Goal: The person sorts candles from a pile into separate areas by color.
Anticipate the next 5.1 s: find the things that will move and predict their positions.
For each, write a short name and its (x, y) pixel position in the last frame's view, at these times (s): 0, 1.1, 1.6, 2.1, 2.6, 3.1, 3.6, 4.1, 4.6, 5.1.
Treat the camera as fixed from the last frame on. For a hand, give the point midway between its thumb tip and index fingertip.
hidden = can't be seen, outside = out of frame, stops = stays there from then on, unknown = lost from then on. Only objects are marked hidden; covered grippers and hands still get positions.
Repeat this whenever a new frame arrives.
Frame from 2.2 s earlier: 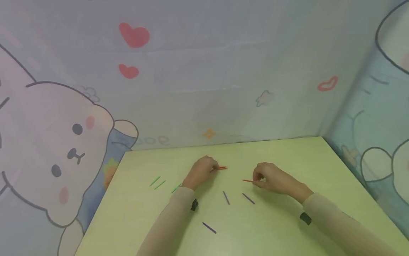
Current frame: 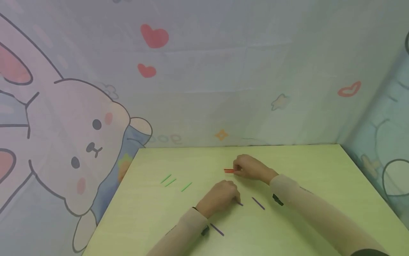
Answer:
purple candle: (258, 203) (258, 203) (258, 203) (258, 203) (258, 203) (258, 203) (259, 202) (259, 201) (261, 203) (267, 210)
right hand: (232, 170) (231, 171) (231, 171) (233, 168) (245, 167) (254, 178) (255, 195) (255, 197) (258, 200) (264, 207)

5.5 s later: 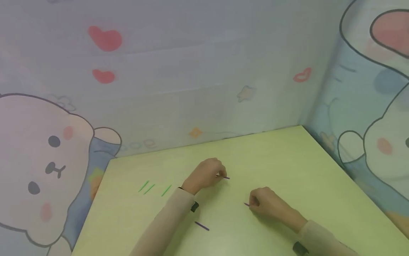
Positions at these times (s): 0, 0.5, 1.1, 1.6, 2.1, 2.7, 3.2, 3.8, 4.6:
purple candle: (223, 176) (244, 167) (268, 165) (272, 169) (275, 169) (278, 171) (274, 174) stops
left hand: (222, 175) (241, 166) (264, 163) (268, 165) (270, 165) (271, 166) (272, 167) (264, 163) (227, 168)

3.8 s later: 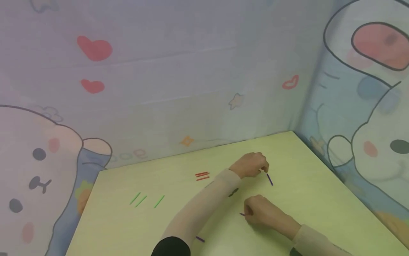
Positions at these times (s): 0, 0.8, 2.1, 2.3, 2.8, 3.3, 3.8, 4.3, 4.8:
purple candle: (247, 215) (246, 215) (245, 214) (245, 215) (245, 215) (248, 187) (261, 165) (273, 173) (272, 176)
left hand: (257, 169) (221, 175) (194, 227) stops
right hand: (243, 212) (242, 212) (241, 212) (241, 212) (241, 212) (244, 187) (256, 167) (268, 173) (268, 174)

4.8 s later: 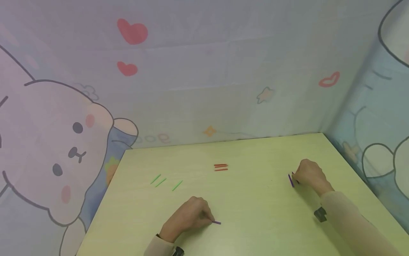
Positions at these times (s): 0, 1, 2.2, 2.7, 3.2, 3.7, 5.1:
purple candle: (214, 222) (214, 222) (217, 216) (235, 196) (251, 183) (270, 179) (283, 179)
left hand: (210, 215) (210, 215) (213, 210) (230, 192) (245, 179) (263, 175) (282, 181)
right hand: (290, 175) (289, 175) (288, 179) (285, 183) (284, 184) (284, 183) (279, 182)

